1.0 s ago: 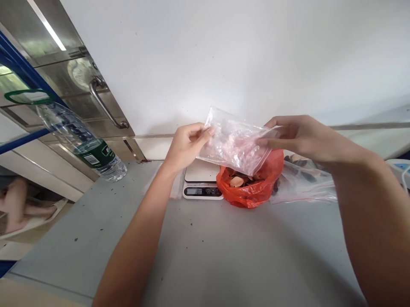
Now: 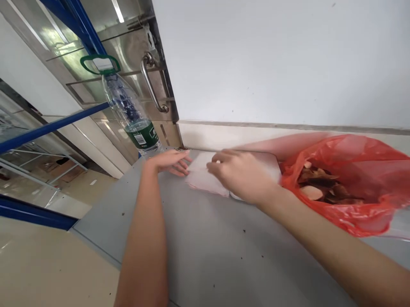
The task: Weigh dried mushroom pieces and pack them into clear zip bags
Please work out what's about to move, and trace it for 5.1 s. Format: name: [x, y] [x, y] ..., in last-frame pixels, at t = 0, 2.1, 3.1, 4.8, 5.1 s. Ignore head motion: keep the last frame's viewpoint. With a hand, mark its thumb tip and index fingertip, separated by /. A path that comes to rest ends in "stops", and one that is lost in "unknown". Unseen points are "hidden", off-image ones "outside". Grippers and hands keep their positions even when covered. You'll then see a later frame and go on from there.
clear zip bag: [209, 171] [243, 181] stops
clear zip bag: hidden outside [287, 173] [315, 131] [326, 129]
left hand: [199, 157]/[191, 163] outside/[360, 117] [313, 164]/[289, 171] [283, 117]/[274, 113] [309, 109]/[293, 115]
right hand: [221, 168]/[216, 176] outside [316, 174]/[336, 178] [331, 160]/[323, 97] unknown

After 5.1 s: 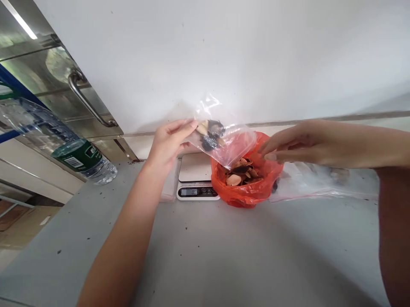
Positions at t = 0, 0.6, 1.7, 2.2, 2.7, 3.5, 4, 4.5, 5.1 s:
clear zip bag: [221, 134] [233, 129] [154, 178] [153, 180] [157, 182] stops
clear zip bag: hidden hidden hidden hidden hidden [316, 175] [321, 172] [280, 170] [209, 161]
left hand: [203, 121]/[199, 125] [201, 115]/[203, 113] [152, 176]/[142, 182] [154, 185]/[142, 184] [187, 161]/[180, 166] [256, 170]/[233, 186] [260, 168]/[243, 187] [240, 135]/[236, 138] [190, 151]/[181, 133]

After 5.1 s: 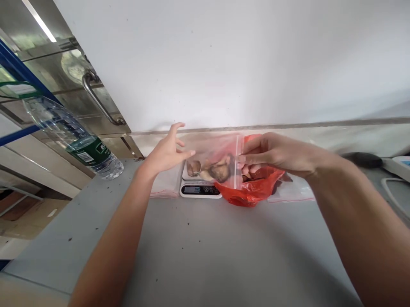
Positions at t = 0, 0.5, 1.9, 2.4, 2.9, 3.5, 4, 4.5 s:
clear zip bag: [213, 159] [200, 175] [231, 141] [251, 151] [238, 123] [237, 130] [221, 148] [174, 141]
left hand: [195, 150]/[187, 133] [214, 175]/[210, 183] [205, 140]/[201, 128] [241, 133]/[244, 131] [221, 122]/[217, 110] [222, 135]/[211, 135] [200, 125]/[193, 140] [152, 144]/[150, 153]
right hand: [229, 170]/[249, 171] [204, 174]/[222, 175] [245, 157]/[236, 136] unknown

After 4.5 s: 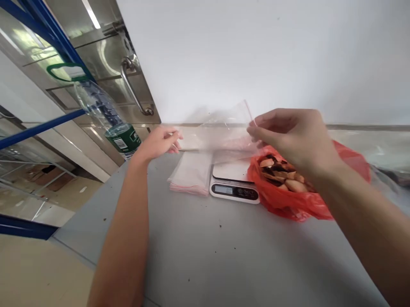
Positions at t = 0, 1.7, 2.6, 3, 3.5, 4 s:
clear zip bag: [218, 132] [215, 181] stops
clear zip bag: hidden outside outside [374, 148] [268, 159] [244, 177]
left hand: [187, 135]/[183, 143] [326, 188]/[320, 185] [327, 170]/[307, 176] [325, 138]/[303, 136] [245, 136]/[233, 141] [267, 174]/[247, 180]
right hand: [244, 131]/[248, 134] [368, 169]/[382, 164] outside [376, 127]/outside [307, 170]/[313, 178] [252, 167]/[278, 171]

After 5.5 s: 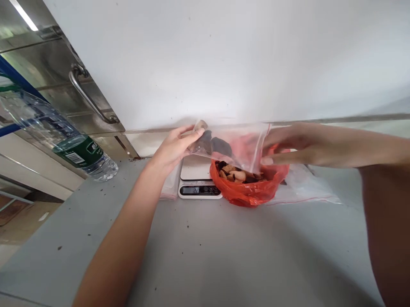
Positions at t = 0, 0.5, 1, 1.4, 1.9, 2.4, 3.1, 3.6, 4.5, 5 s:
clear zip bag: [229, 145] [255, 141] [244, 127] [212, 148] [141, 170] [148, 178] [151, 181] stops
clear zip bag: [304, 183] [304, 183] [304, 183] [304, 183] [304, 183] [304, 183] [304, 183] [304, 183] [311, 181] [318, 158]
left hand: [209, 130]/[207, 132] [241, 122]/[244, 122] [217, 109]/[216, 114] [195, 117]/[188, 135] [148, 161]/[140, 174] [152, 164]/[149, 164] [179, 162]/[183, 157] [231, 169]/[233, 169] [238, 165]/[236, 169] [231, 159]/[233, 158]
right hand: [250, 158]/[245, 145] [262, 151]/[272, 138] unknown

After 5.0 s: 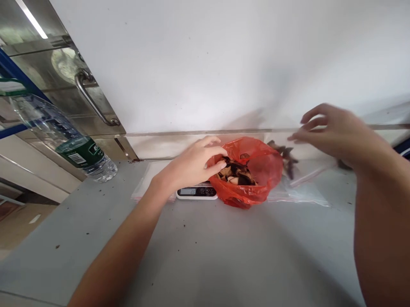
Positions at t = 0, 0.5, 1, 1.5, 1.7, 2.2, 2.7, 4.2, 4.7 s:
clear zip bag: [298, 162] [247, 153] [200, 159] [201, 177] [200, 176] [195, 176] [196, 177] [219, 144] [236, 144]
left hand: [226, 162]/[228, 162] [215, 144]/[212, 116] [187, 134]/[185, 142] [217, 176]/[206, 178] [211, 174]/[207, 180] [207, 170]/[206, 181] [211, 171]/[208, 182] [203, 133]/[197, 135] [226, 126]/[231, 130]
right hand: [292, 135]/[300, 130] [237, 134]/[273, 116] [213, 165]/[232, 168] [206, 173]/[222, 172] [201, 170]/[223, 170] [194, 168]/[215, 171] [195, 170]/[215, 172] unknown

